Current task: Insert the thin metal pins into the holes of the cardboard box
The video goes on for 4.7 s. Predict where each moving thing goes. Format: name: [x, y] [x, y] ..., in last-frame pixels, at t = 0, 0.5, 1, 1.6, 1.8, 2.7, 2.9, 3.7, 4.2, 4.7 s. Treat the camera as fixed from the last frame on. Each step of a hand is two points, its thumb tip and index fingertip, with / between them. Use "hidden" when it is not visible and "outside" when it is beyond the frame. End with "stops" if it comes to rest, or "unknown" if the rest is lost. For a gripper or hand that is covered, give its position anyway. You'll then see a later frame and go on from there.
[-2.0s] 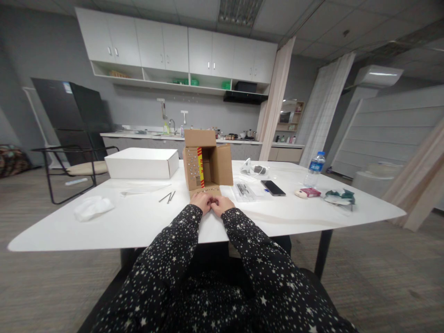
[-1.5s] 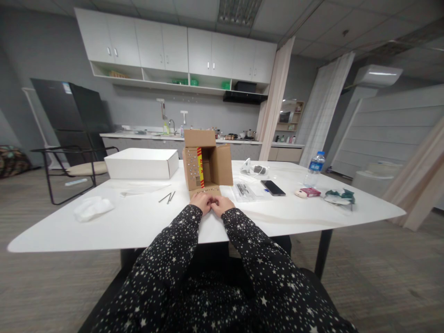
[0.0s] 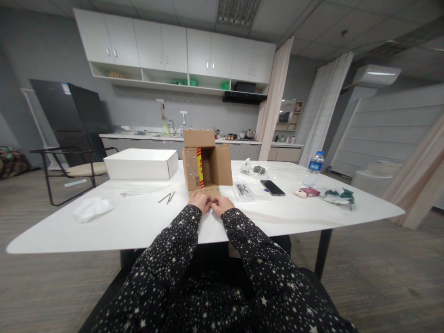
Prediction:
left hand: [212, 202]/[210, 204] [211, 201]/[209, 202] [211, 195]/[209, 195] [210, 192]/[209, 192] [210, 192]/[209, 192] [209, 194]/[209, 193] stops

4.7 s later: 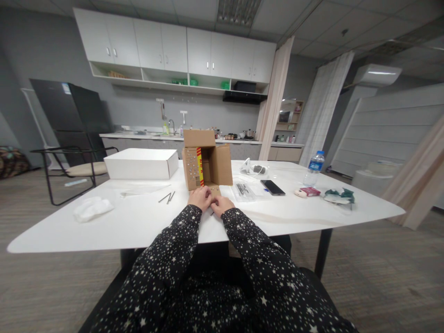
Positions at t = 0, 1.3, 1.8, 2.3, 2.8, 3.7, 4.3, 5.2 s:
left hand: [210, 196]/[210, 195] [212, 199]/[211, 201] [211, 190]/[211, 192] [209, 189]/[209, 189] [210, 190]/[210, 189] [208, 191]/[208, 189] [207, 188]/[207, 187] [204, 188]/[205, 186]

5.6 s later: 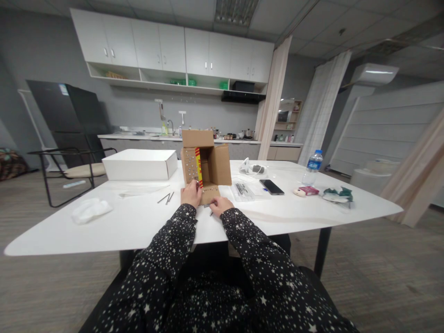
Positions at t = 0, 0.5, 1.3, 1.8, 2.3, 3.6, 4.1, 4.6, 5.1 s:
thin metal pin: hidden [194, 185] [193, 187] [194, 187] [201, 189] [211, 197] [213, 201] stops
left hand: [199, 188]/[200, 185] [195, 185]/[195, 179] [193, 184]/[194, 184] [194, 185]/[195, 186] [198, 187]/[199, 187] [211, 198]/[212, 198] [213, 201]/[212, 203] [215, 205]/[211, 207] [215, 204]/[211, 206]
right hand: [212, 205]/[210, 205] [212, 205]/[211, 205] [212, 205]/[211, 205] [212, 205]/[211, 206] [212, 205]/[211, 205] [211, 204]/[210, 203] [216, 200]/[216, 196] stops

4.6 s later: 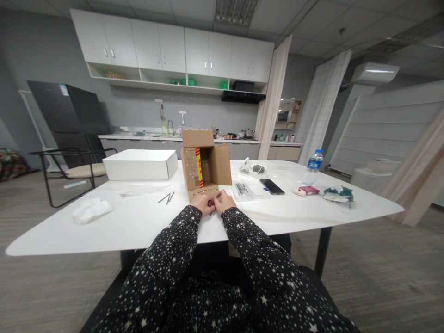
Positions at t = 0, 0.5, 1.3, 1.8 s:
left hand: [216, 206]/[212, 207] [216, 205]/[212, 207] [214, 200]/[212, 200] [211, 195]/[211, 195]

